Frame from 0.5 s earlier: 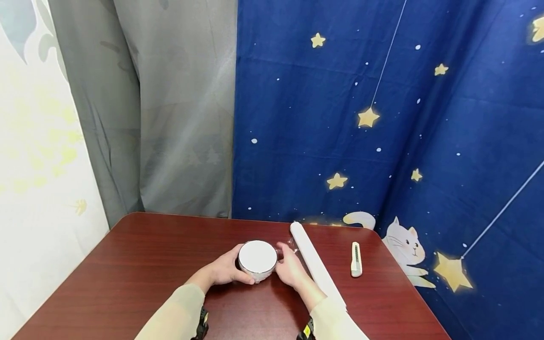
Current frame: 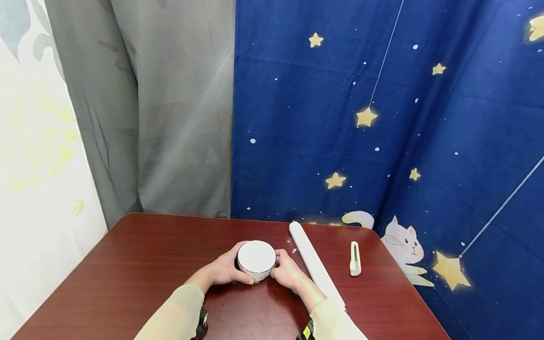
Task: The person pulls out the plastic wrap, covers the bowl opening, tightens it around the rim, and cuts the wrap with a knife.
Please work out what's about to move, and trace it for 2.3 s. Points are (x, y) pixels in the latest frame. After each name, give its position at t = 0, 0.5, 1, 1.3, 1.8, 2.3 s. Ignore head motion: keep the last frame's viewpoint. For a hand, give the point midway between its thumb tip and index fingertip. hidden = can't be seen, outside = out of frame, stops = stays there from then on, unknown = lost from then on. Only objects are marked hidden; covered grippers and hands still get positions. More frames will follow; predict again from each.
right hand: (266, 266) (264, 273) (259, 279) (266, 269) stops

